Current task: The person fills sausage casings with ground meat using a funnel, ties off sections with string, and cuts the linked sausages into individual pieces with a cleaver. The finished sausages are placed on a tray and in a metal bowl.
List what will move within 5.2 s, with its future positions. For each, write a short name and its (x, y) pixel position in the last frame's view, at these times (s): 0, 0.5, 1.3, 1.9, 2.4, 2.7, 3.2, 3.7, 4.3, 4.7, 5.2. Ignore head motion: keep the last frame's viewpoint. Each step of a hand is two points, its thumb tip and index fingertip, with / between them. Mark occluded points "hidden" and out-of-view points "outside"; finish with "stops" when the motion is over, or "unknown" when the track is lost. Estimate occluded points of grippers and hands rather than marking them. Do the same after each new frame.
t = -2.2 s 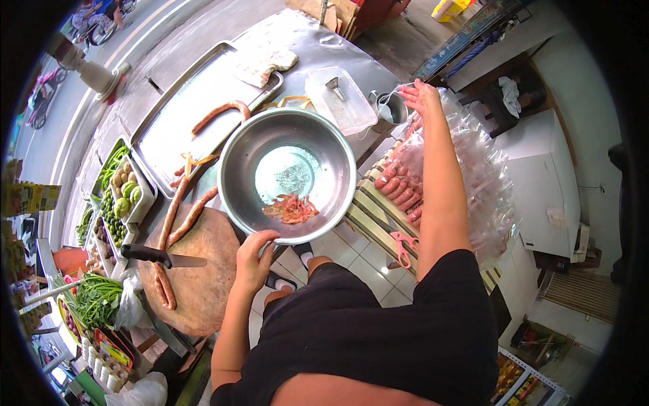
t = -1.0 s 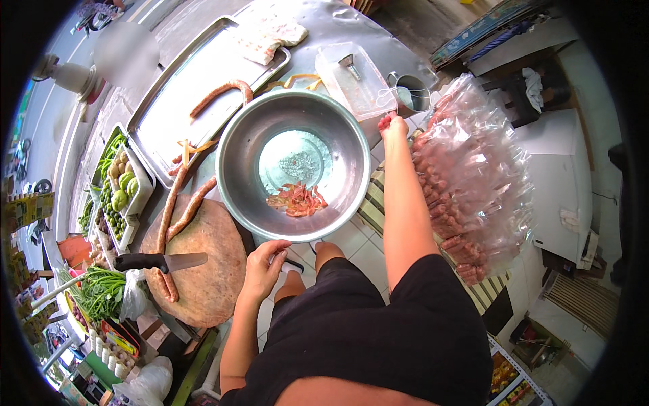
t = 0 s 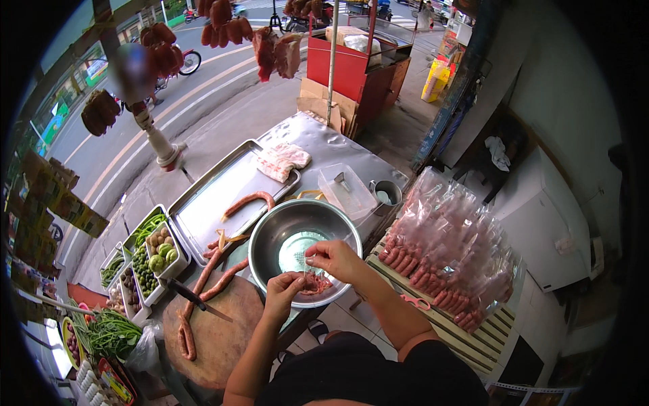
thin white string: (305, 266) (289, 256) (298, 289) (295, 297) (284, 288) (287, 288) (286, 284) (275, 291) (267, 297) (264, 288) (281, 276)
left hand: (302, 279)/(307, 281) (258, 271)/(265, 265) (275, 283)/(282, 278) (300, 308)/(303, 305) (283, 298)/(280, 287) (284, 292)/(281, 290) (284, 287)/(286, 289) (282, 306)/(272, 287) (243, 295)/(247, 292) (260, 288)/(263, 285) (257, 272)/(271, 279)
right hand: (308, 259)/(307, 255) (306, 229)/(304, 226) (304, 292)/(305, 293) (290, 290)/(292, 293) (279, 291)/(286, 294) (285, 280)/(290, 286) (287, 287)/(287, 286) (284, 298)/(284, 297) (272, 300)/(265, 286) (268, 290)/(270, 292) (282, 265)/(282, 265)

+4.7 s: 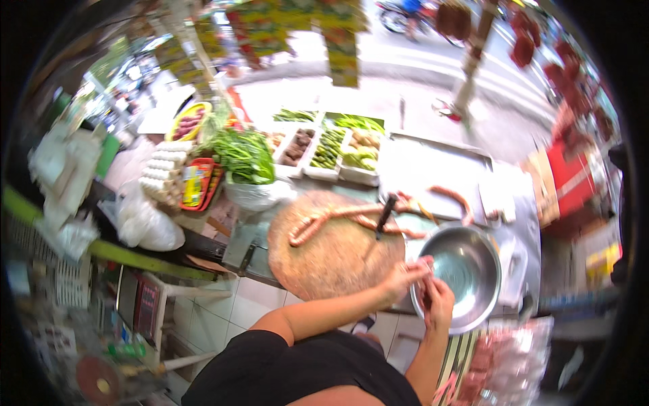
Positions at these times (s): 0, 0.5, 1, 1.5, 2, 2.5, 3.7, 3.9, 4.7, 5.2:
thin white string: (427, 274) (446, 282) (442, 283) (442, 287) (448, 298) (437, 291) (450, 292) (447, 292) (450, 314) (444, 311)
left hand: (425, 272)/(429, 272) (440, 261)/(441, 276) (438, 285)/(443, 279) (440, 282)/(440, 284) (444, 304)/(454, 290) (435, 282)/(441, 280) (444, 290)/(451, 288) (442, 281)/(448, 280) (451, 298)/(456, 301) (445, 304)/(438, 315)
right hand: (428, 280)/(425, 281) (454, 276)/(453, 275) (444, 276)/(444, 283) (446, 288)/(445, 285) (438, 293)/(435, 290) (438, 296)/(445, 281) (448, 293)/(446, 291) (451, 297)/(449, 295) (448, 319)/(447, 315) (443, 315)/(446, 310)

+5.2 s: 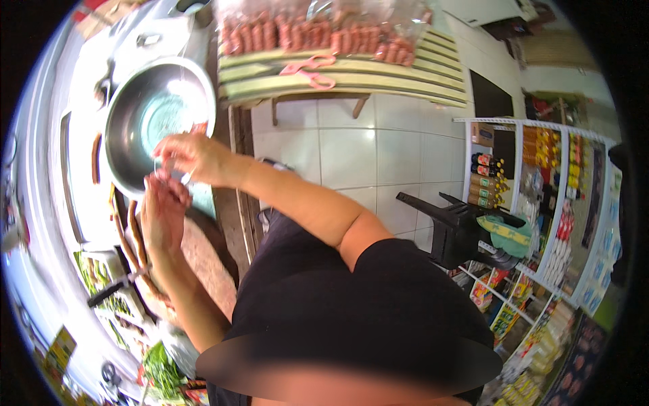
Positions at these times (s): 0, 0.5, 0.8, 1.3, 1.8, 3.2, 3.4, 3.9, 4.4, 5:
thin white string: (159, 171) (154, 179) (143, 175) (152, 170) (171, 165) (180, 238) (173, 251) (192, 248) (189, 246) (176, 259)
long stuffed sausage: (132, 259) (132, 259) (132, 259) (132, 259) (132, 259) (166, 324) (180, 321) (197, 304) (197, 302) (177, 326)
left hand: (147, 181)/(167, 177) (169, 176)/(174, 173) (143, 181)/(135, 170) (145, 175)/(148, 164) (182, 181)/(165, 163) (206, 284)/(194, 272) (188, 270)/(178, 260) (201, 251)/(201, 242) (196, 235)/(202, 227) (188, 282)/(191, 273)
right hand: (167, 166)/(161, 164) (156, 178)/(158, 174) (146, 168)/(148, 166) (152, 173)/(149, 166) (182, 170)/(179, 174) (184, 269)/(182, 268) (188, 262)/(187, 259) (197, 248)/(196, 250) (193, 245)/(190, 250) (158, 233)/(165, 230)

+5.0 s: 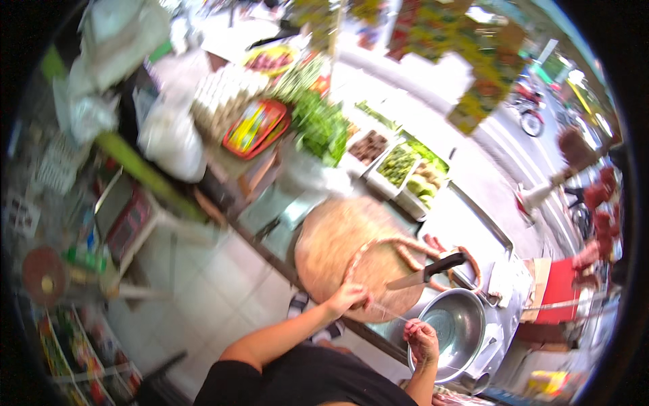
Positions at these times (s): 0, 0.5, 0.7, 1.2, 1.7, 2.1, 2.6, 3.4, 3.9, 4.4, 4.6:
thin white string: (391, 312) (390, 318) (392, 320) (383, 320) (399, 321) (403, 321) (369, 307) (386, 301) (397, 285) (397, 318) (407, 326)
long stuffed sausage: (360, 253) (378, 256) (370, 261) (386, 257) (401, 258) (391, 254) (399, 254) (389, 257) (387, 251) (385, 245) (383, 244)
left hand: (368, 293)/(370, 302) (372, 313)/(368, 319) (375, 317)/(375, 321) (367, 309)/(361, 314) (369, 314)/(369, 317) (358, 313)/(357, 316) (363, 316)/(363, 312) (380, 301)/(374, 296) (391, 286)/(391, 282) (382, 270)/(381, 268) (373, 268)/(381, 253)
right hand: (418, 328)/(412, 330) (428, 307)/(424, 313) (419, 304)/(417, 309) (424, 307)/(421, 312) (444, 315)/(439, 317) (444, 325)/(442, 325) (374, 314)/(375, 302) (391, 307)/(393, 303) (401, 289)/(401, 286) (397, 294)/(396, 290) (422, 314)/(422, 309)

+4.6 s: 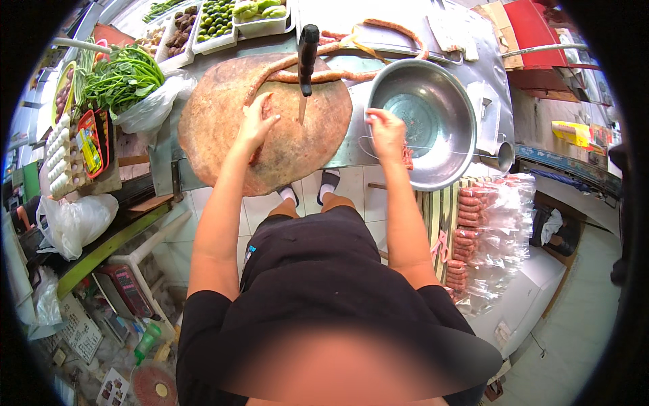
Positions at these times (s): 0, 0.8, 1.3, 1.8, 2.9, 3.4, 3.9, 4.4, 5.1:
thin white string: (365, 142) (358, 150) (368, 135) (379, 141) (385, 163) (380, 166) (393, 159) (387, 158) (344, 174)
long stuffed sausage: (251, 93) (248, 107) stops
left hand: (277, 116)/(272, 97) (356, 156)/(354, 151) (359, 135)/(371, 129) (360, 131)/(371, 132) (371, 136)/(385, 140) (379, 166)/(372, 170) (384, 166)/(387, 157) (383, 157)/(385, 158) (324, 156)/(330, 156)
right hand: (371, 118)/(367, 113) (361, 152)/(360, 113) (369, 137)/(359, 133) (381, 157)/(373, 158) (388, 164)/(387, 162) (387, 158)/(388, 159) (387, 160)/(387, 165) (384, 166)/(389, 161) (365, 173)/(356, 164)

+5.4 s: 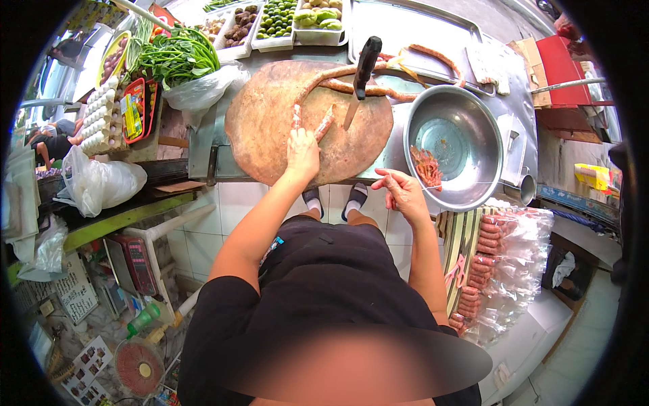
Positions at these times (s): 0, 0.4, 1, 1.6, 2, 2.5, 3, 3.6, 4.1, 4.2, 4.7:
thin white string: (408, 190) (386, 188) (358, 162) (353, 174) (360, 173) (362, 170) (373, 180) (377, 181) (373, 162) (359, 153) (385, 166)
long stuffed sausage: (298, 101) (313, 103) (296, 126) (299, 129) (305, 123) (308, 118) (319, 112) (323, 115) (289, 118) (294, 112) (309, 111)
left hand: (318, 149)/(310, 135) (306, 148)/(301, 146) (300, 175)/(302, 181) (332, 178)/(338, 185) (344, 170)/(332, 182) (343, 157)/(336, 169) (339, 170)/(330, 174) (342, 172)/(340, 171) (339, 172)/(340, 171) (341, 173)/(349, 171) (333, 169)/(331, 172)
right hand: (385, 176)/(378, 171) (355, 184)/(351, 169) (344, 173)/(336, 148) (346, 187)/(338, 167) (352, 185)/(347, 163) (353, 182)/(352, 157) (355, 173)/(353, 172) (346, 167)/(348, 154) (405, 158)/(397, 159) (414, 149)/(403, 150) (451, 142)/(445, 151)

